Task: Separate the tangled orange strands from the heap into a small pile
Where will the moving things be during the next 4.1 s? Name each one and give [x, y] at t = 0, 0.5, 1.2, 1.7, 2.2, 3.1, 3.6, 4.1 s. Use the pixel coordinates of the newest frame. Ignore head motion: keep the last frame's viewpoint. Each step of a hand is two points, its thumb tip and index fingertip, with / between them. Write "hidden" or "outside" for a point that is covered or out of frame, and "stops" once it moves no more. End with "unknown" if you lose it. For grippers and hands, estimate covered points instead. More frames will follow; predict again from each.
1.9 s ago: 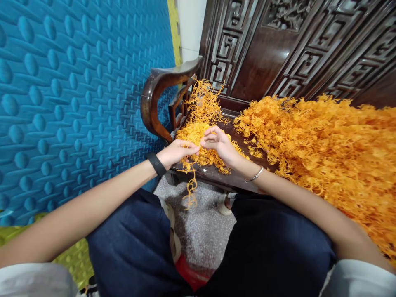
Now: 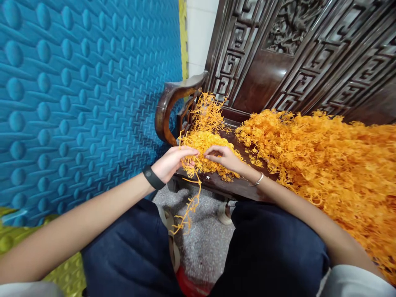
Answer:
branched orange strand: [197, 183] [196, 179] [197, 180] [189, 185] [202, 191] [205, 182] [205, 182] [199, 188]
left hand: [198, 152]/[200, 154] [207, 151]/[194, 156] [209, 161]/[206, 156] [209, 165]/[201, 167] [218, 164]/[210, 171] [208, 144]/[215, 159] [211, 146]/[213, 158] [207, 155]/[209, 163]
right hand: [206, 159]/[204, 158] [204, 168]/[204, 160] [205, 164]/[206, 163] [203, 157]/[211, 155] [225, 140]/[230, 141] [212, 146]/[209, 149] [211, 162]/[209, 157] [210, 161]/[215, 155]

